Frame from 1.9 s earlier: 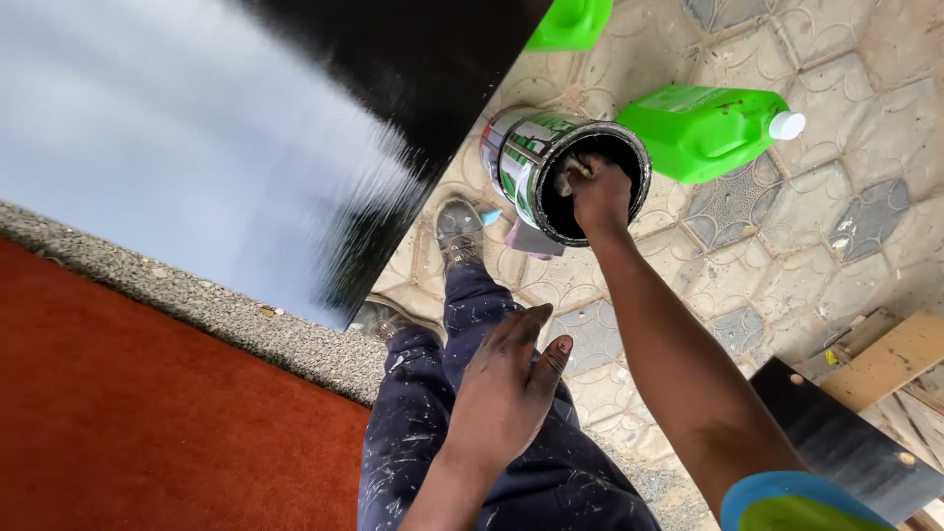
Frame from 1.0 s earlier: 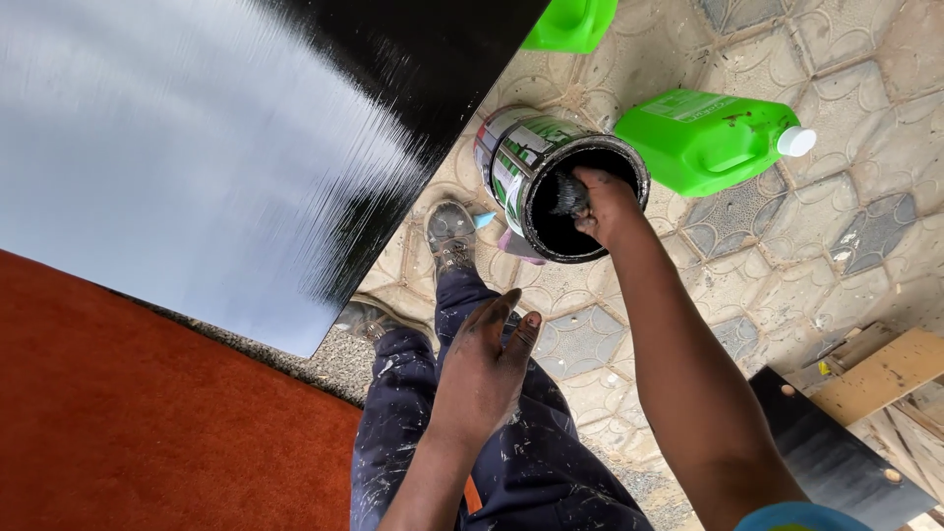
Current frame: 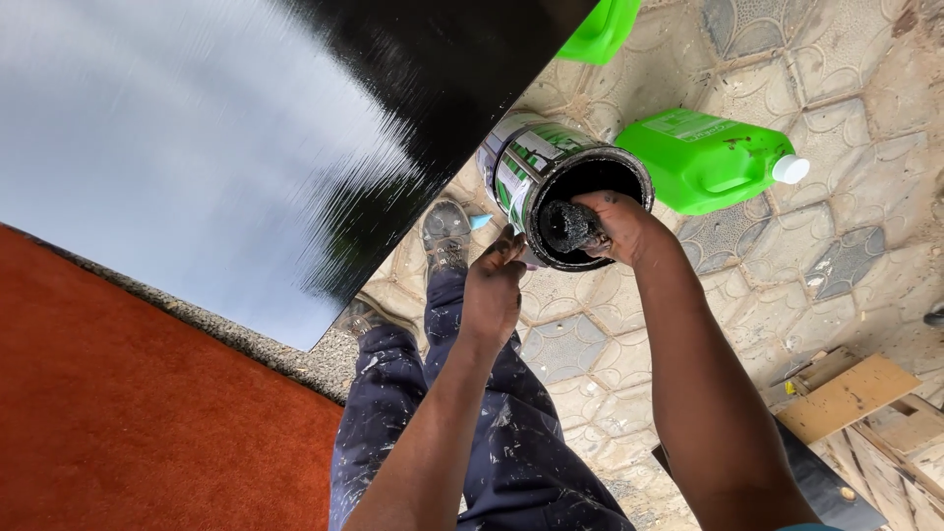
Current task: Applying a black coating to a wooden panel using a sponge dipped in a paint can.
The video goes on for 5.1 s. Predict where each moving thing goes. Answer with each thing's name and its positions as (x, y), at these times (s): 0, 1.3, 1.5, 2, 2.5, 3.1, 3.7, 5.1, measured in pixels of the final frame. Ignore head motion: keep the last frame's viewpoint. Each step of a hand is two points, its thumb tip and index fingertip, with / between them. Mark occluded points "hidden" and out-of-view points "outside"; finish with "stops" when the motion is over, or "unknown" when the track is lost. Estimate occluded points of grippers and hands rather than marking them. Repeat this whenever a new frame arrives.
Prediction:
paint-soaked yellow sponge: (569, 226) (369, 84) (411, 60) (304, 231) outside (494, 6) (136, 385) (564, 264)
left hand: (521, 270)/(520, 231) (217, 356)/(240, 315) (212, 354)/(242, 314) (48, 416)/(124, 343) (15, 435)/(129, 346) outside/(72, 344) outside outside/(347, 468)
right hand: (563, 200)/(577, 213) (380, 81)/(371, 52) (412, 55)/(412, 34) (299, 242)/(310, 212) outside (484, 8)/outside (158, 376)/(149, 363) (568, 259)/(581, 245)

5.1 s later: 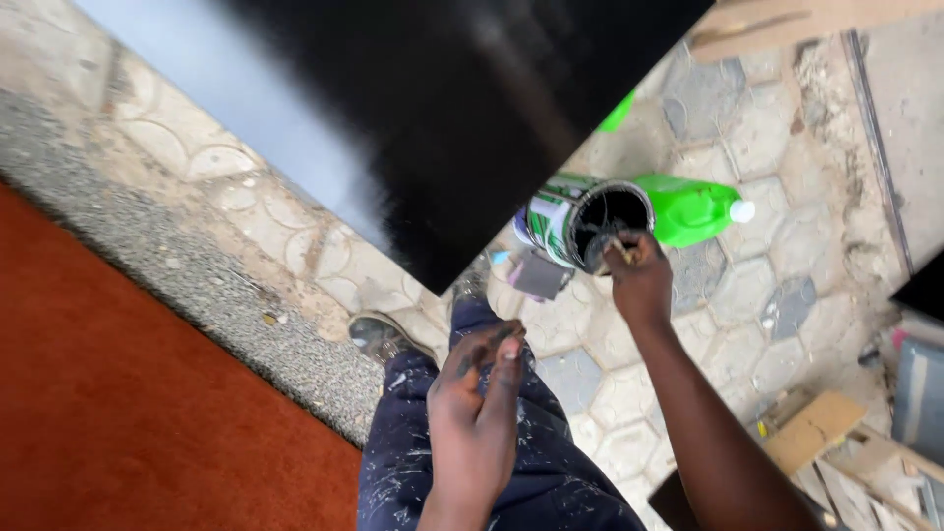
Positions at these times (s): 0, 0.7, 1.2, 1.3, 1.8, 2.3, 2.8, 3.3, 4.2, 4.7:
paint-soaked yellow sponge: (606, 252) (586, 221) (586, 232) (595, 239) (586, 242) (595, 246) (655, 182) (528, 37) (411, 144) outside
left hand: (509, 347)/(520, 332) (595, 281)/(582, 276) (588, 282)/(576, 279) (586, 282)/(573, 282) (548, 286)/(553, 269) (550, 283)/(553, 273) (587, 281)/(594, 267) (364, 269)/(379, 258) (221, 183)/(260, 177) (164, 188)/(181, 178)
right hand: (610, 247)/(618, 238) (580, 221)/(583, 223) (585, 215)/(590, 221) (597, 220)/(605, 229) (592, 229)/(594, 231) (592, 229)/(604, 238) (666, 180)/(657, 162) (530, 23)/(538, 9) (411, 154)/(423, 143) outside

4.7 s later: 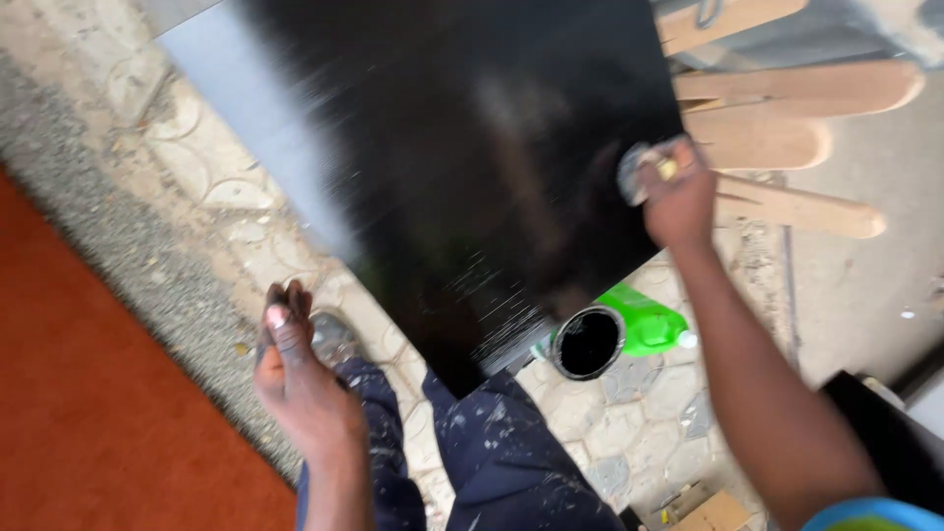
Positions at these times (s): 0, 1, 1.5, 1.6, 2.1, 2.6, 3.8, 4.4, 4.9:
paint-soaked yellow sponge: (645, 171) (451, 269) (725, 81) (703, 97) (329, 351) (586, 358) (572, 345) (561, 364) (567, 375)
left hand: (280, 314)/(279, 289) (272, 320)/(279, 279) (305, 322)/(307, 287) (297, 326)/(300, 289) (327, 431)/(351, 395) (552, 438)/(554, 413) (575, 415)/(557, 396) (548, 386)/(538, 373) (519, 364)/(522, 361)
right hand: (646, 166)/(653, 165) (443, 280)/(461, 271) (729, 76)/(732, 64) (704, 90)/(714, 81) (331, 374)/(348, 331) (591, 354)/(589, 353) (576, 331)/(581, 342) (565, 361)/(560, 356) (557, 357)/(554, 359)

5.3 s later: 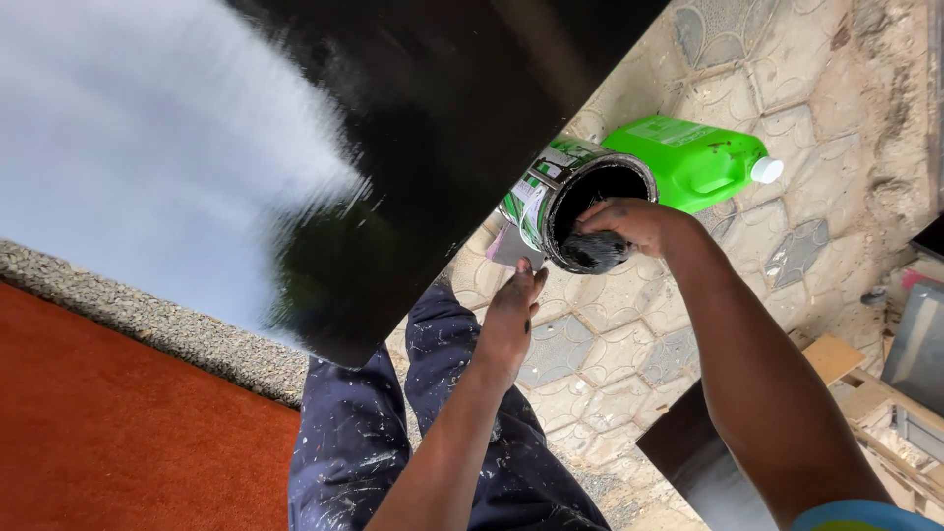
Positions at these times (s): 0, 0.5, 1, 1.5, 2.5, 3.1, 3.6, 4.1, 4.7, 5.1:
paint-soaked yellow sponge: (594, 248) (583, 180) outside outside (71, 86) outside outside outside outside outside
left hand: (518, 270)/(534, 266) (432, 397)/(482, 341) outside/(25, 299) outside unknown
right hand: (578, 235)/(574, 226) (599, 161)/(572, 122) outside outside (51, 120)/(81, 87) outside outside outside outside outside

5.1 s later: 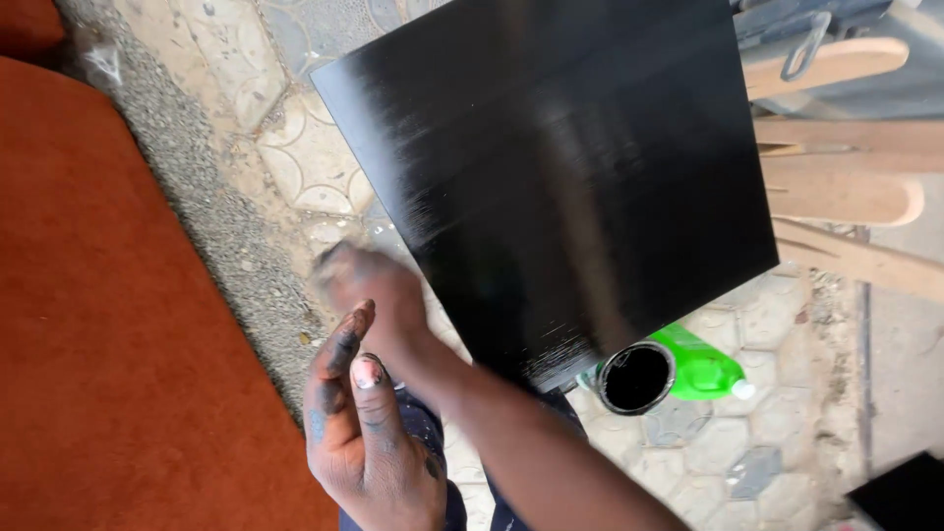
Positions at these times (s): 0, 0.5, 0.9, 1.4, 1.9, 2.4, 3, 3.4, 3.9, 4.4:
paint-soaked yellow sponge: (336, 267) (600, 399) (629, 390) (605, 347) (610, 359) (619, 375) (616, 384) (618, 384) (677, 406) (623, 205)
left hand: (358, 362)/(358, 317) (571, 494)/(577, 497) (631, 472)/(616, 440) (630, 462)/(608, 432) (630, 451)/(609, 424) (579, 392)/(570, 372) (572, 384)/(570, 361) (579, 384)/(576, 364) (641, 441)/(643, 428) (458, 290)/(463, 318)
right hand: (312, 278)/(319, 278) (600, 406)/(619, 383) (629, 387)/(636, 380) (605, 348)/(606, 347) (610, 347)/(613, 357) (625, 372)/(624, 367) (617, 374)/(613, 372) (619, 365)/(619, 372) (691, 394)/(671, 376) (637, 192)/(627, 178)

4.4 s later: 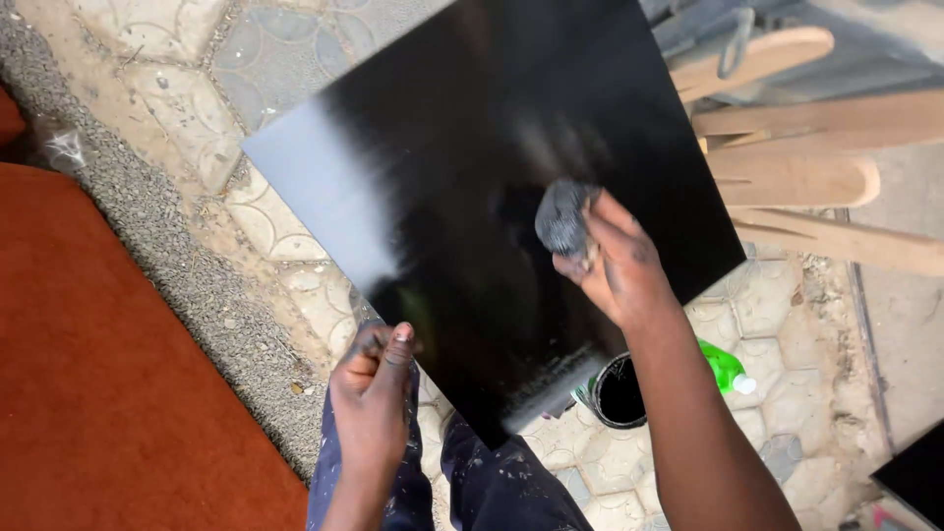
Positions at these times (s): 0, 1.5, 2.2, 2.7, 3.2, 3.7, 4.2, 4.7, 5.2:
paint-soaked yellow sponge: (566, 221) (598, 94) (690, 31) (461, 163) (334, 212) (671, 4) (342, 289) (655, 405) (602, 363)
left hand: (405, 330)/(413, 357) (182, 199)/(183, 184) (154, 195)/(156, 175) (139, 169)/(136, 151) (126, 168)/(137, 149) (139, 156)/(152, 140) (269, 234)/(289, 211) (670, 460)/(651, 461) (629, 448)/(607, 422)
right hand: (578, 207)/(566, 195) (598, 91)/(607, 82) (686, 26)/(693, 16) (454, 163)/(468, 156) (330, 228)/(329, 207) outside (304, 286)/(335, 264) (660, 402)/(658, 394) (599, 360)/(603, 366)

